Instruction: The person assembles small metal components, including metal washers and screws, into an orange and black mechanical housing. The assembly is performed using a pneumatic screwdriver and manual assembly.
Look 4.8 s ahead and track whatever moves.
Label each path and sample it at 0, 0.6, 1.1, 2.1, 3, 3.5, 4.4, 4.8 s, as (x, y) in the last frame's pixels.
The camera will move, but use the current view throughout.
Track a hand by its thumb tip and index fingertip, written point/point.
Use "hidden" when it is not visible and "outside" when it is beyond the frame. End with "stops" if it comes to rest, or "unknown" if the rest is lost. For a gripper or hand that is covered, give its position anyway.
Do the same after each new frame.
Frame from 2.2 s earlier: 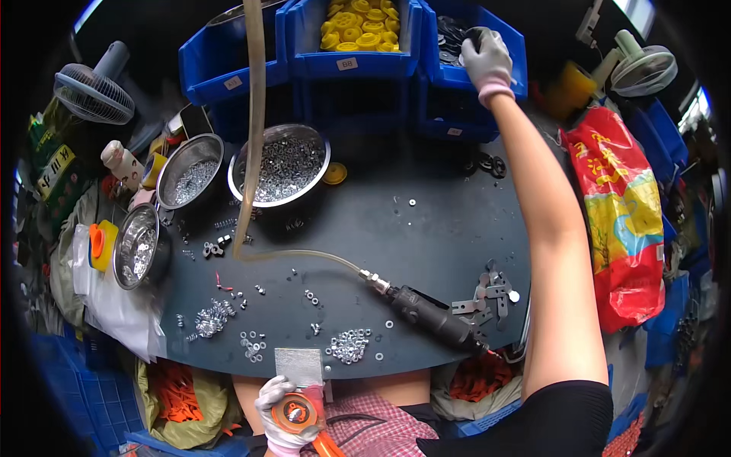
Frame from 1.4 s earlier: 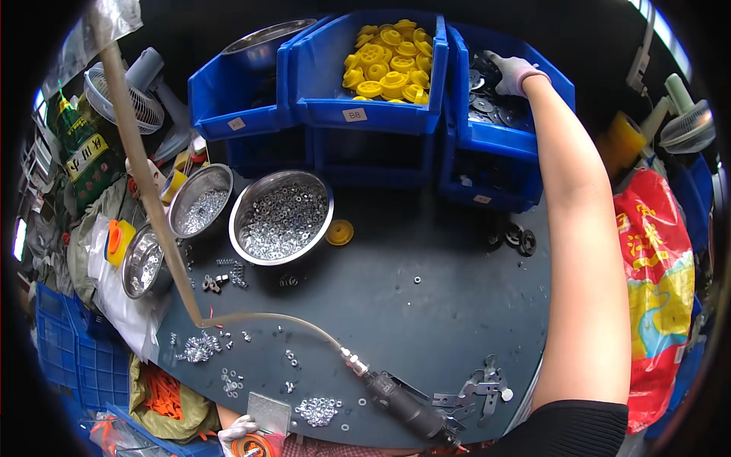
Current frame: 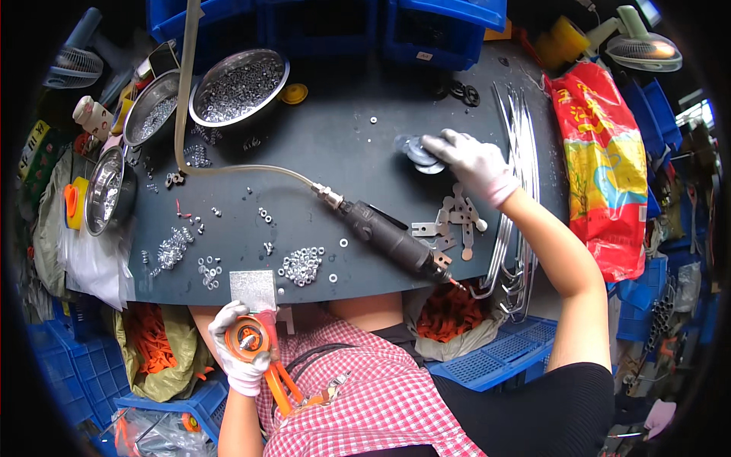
orange caulking gun handle with rod: (251, 343) (251, 344) (250, 332) (266, 331) (258, 347) stops
handful of metal discs: (421, 153) (407, 154) stops
round metal disc with holes: hidden hidden (441, 116) (250, 338) (254, 343) (254, 343) hidden hidden
black pneumatic screwdriver: (388, 238) (388, 238) (388, 238) (388, 238) (396, 209) (436, 273) (389, 394) (374, 404)
left hand: (273, 362)/(234, 312) (269, 357)/(230, 314) (265, 341)/(226, 306) (290, 335)/(245, 299) (227, 256)/(220, 242) (267, 243)/(266, 231) (250, 369)/(198, 331) (257, 369)/(196, 330)
right hand: (455, 158)/(427, 138) (445, 148)/(426, 115) (433, 116)/(437, 110) (255, 320)/(234, 283) (388, 231)/(404, 194) (480, 273)/(405, 197) outside/(369, 426) outside/(342, 448)

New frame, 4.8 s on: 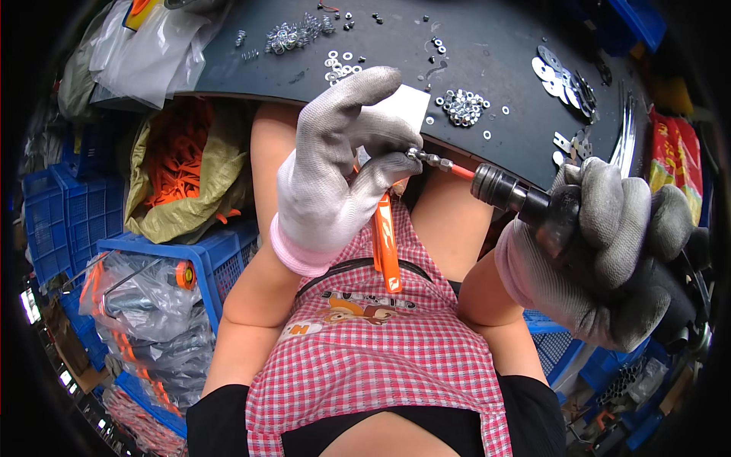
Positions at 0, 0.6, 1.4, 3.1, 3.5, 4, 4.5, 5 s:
orange caulking gun handle with rod: (383, 219) (383, 219) (383, 167) (387, 163) (375, 167) stops
black pneumatic screwdriver: (605, 240) (575, 218) (544, 173) (463, 107) (588, 214) (589, 226) (602, 251) (597, 262)
small screw: (415, 153) (409, 146) (397, 143) hidden hidden hidden hidden hidden
left hand: (423, 174)/(375, 76) (415, 175)/(390, 140) (404, 249)/(401, 173) (415, 211)/(407, 171) (268, 134)/(262, 120) (265, 154)/(263, 143) (262, 18)/(267, 3) (422, 60)/(430, 54)
right hand: (640, 329)/(658, 242) (625, 303)/(636, 221) (605, 218)/(598, 157) (514, 156)/(533, 11) (614, 226)/(612, 164) (588, 236)/(627, 173) (592, 255)/(633, 205) (595, 262)/(632, 216)

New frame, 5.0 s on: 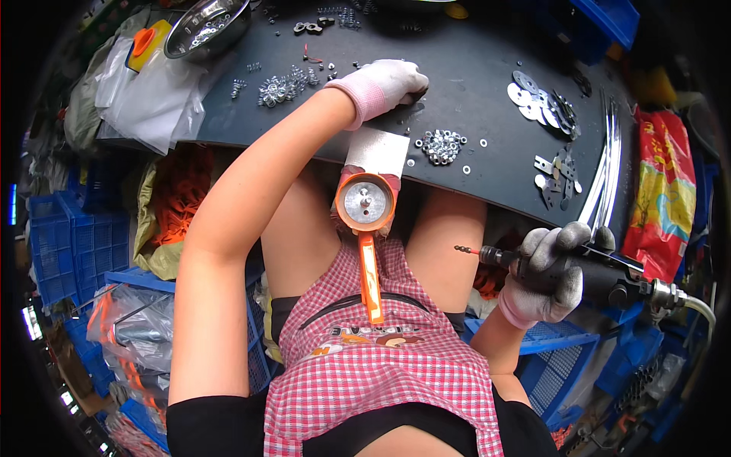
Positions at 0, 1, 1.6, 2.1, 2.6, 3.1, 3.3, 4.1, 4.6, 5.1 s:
black pneumatic screwdriver: (573, 275) (532, 257) (497, 252) (411, 224) (377, 212) (531, 135) (498, 107) (488, 129) stops
small screw: hidden (362, 204) (366, 209) (341, 208) (336, 213) hidden hidden hidden hidden hidden
yellow plastic piston disc: (456, 10) (456, 10) (456, 10) (456, 10) (456, 10) (456, 10) (456, 17) (459, 66) (458, 134) (378, 200)
left hand: (406, 103)/(413, 96) (344, 202)/(320, 164) (411, 252)/(360, 144) (403, 228)/(367, 153) (405, 228)/(371, 150) (388, 222)/(385, 152) (379, 211)/(375, 140) (370, 188)/(368, 180) (374, 230)/(372, 188) (367, 217)/(387, 177)
right hand: (573, 276)/(609, 226) (596, 336)/(623, 255) (537, 320)/(553, 238) (463, 244)/(519, 130) (418, 225)/(455, 114) (527, 124)/(534, 94) (490, 123)/(509, 93) (461, 21)/(468, 9) (460, 156)/(478, 121) (474, 161)/(476, 150)

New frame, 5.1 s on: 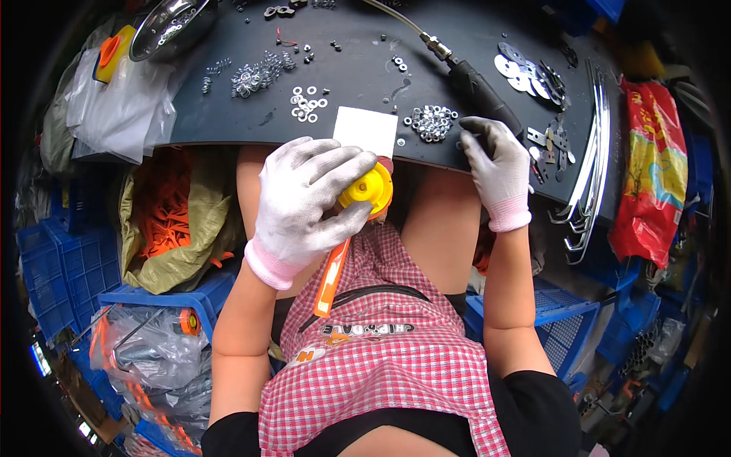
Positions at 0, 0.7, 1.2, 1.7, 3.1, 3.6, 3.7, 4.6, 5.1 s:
orange caulking gun handle with rod: (359, 206) (359, 204) (360, 203) (353, 205) (359, 207) (359, 203) (362, 203) (364, 222) (599, 401)
yellow plastic piston disc: (365, 189) (363, 186) (369, 183) (363, 182) (368, 178) (369, 175) (367, 183) (365, 187) (621, 451)
left hand: (355, 207)/(373, 162) (370, 207)/(368, 161) (383, 213)/(366, 159) (389, 205)/(362, 154) (389, 210)/(362, 156) (390, 210)/(358, 149) (387, 214)/(356, 136) (396, 199)/(319, 137) (367, 198)/(363, 192)
right hand: (465, 135)/(466, 125) (449, 142)/(458, 138) (454, 138)/(462, 136) (388, 198)/(383, 182) (397, 204)/(384, 188) (383, 183)/(375, 174) (376, 195)/(370, 176) (360, 224)/(333, 175) (596, 312)/(608, 301)

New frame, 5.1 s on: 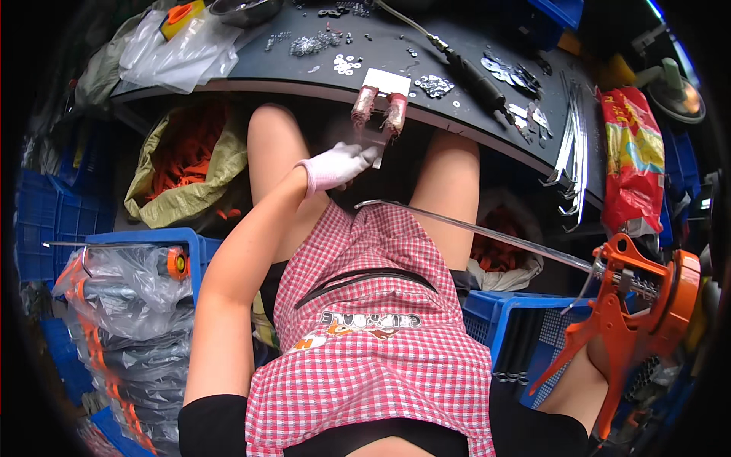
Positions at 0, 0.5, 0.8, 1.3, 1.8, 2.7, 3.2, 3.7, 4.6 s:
orange caulking gun handle with rod: (640, 303) (656, 288) (663, 165) (629, 153) (529, 194) (390, 146) (403, 211) (453, 191) (464, 175)
yellow plastic piston disc: (697, 311) (669, 308) (698, 169) hidden hidden (579, 188) (608, 268) hidden hidden
dark metal barrel tube: hidden hidden hidden hidden hidden (535, 415) (617, 335) (607, 265) (575, 185)
left hand: (369, 159)/(365, 164) (290, 116)/(293, 121) (365, 129)/(360, 160) (426, 198)/(398, 207) (484, 186)/(470, 203) (370, 126)/(370, 116) (373, 185)/(360, 196) (421, 172)/(403, 179) (477, 188)/(505, 122)
right hand: (595, 210)/(598, 182) (662, 311)/(672, 280) (691, 184)/(708, 184) (594, 156)/(617, 157) (505, 256)/(534, 226) (549, 444)/(552, 448) (635, 409)/(637, 401) (654, 307)/(646, 252) (520, 217)/(519, 206)

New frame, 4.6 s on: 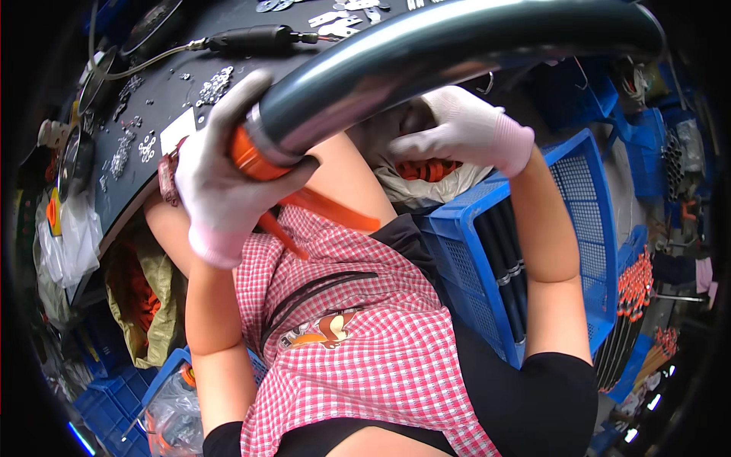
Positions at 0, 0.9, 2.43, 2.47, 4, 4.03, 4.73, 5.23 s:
orange caulking gun handle with rod: (263, 171) (197, 290) (172, 273) (173, 276) (170, 184) (170, 176) (113, 112) (83, 199)
dark metal barrel tube: (440, 51) (352, 148) (354, 179) (352, 174) (260, 185) (266, 178) (209, 136) (155, 217)
orange end cap: hidden (527, 104) (537, 151) (528, 136) hidden hidden hidden (245, 288)
left hand: (305, 160)/(258, 72) (205, 286)/(172, 238) (186, 274)/(181, 227) (187, 274)/(181, 227) (116, 244)/(84, 229) (96, 245)/(68, 241) (90, 234)/(89, 235) (85, 223)/(82, 225)
right hand: (401, 138)/(402, 120) (511, 104)/(488, 94) (526, 170)/(531, 77) (529, 172)/(515, 75) (349, 245)/(316, 194) (348, 245)/(316, 195) (268, 234)/(260, 177) (211, 273)/(185, 213)

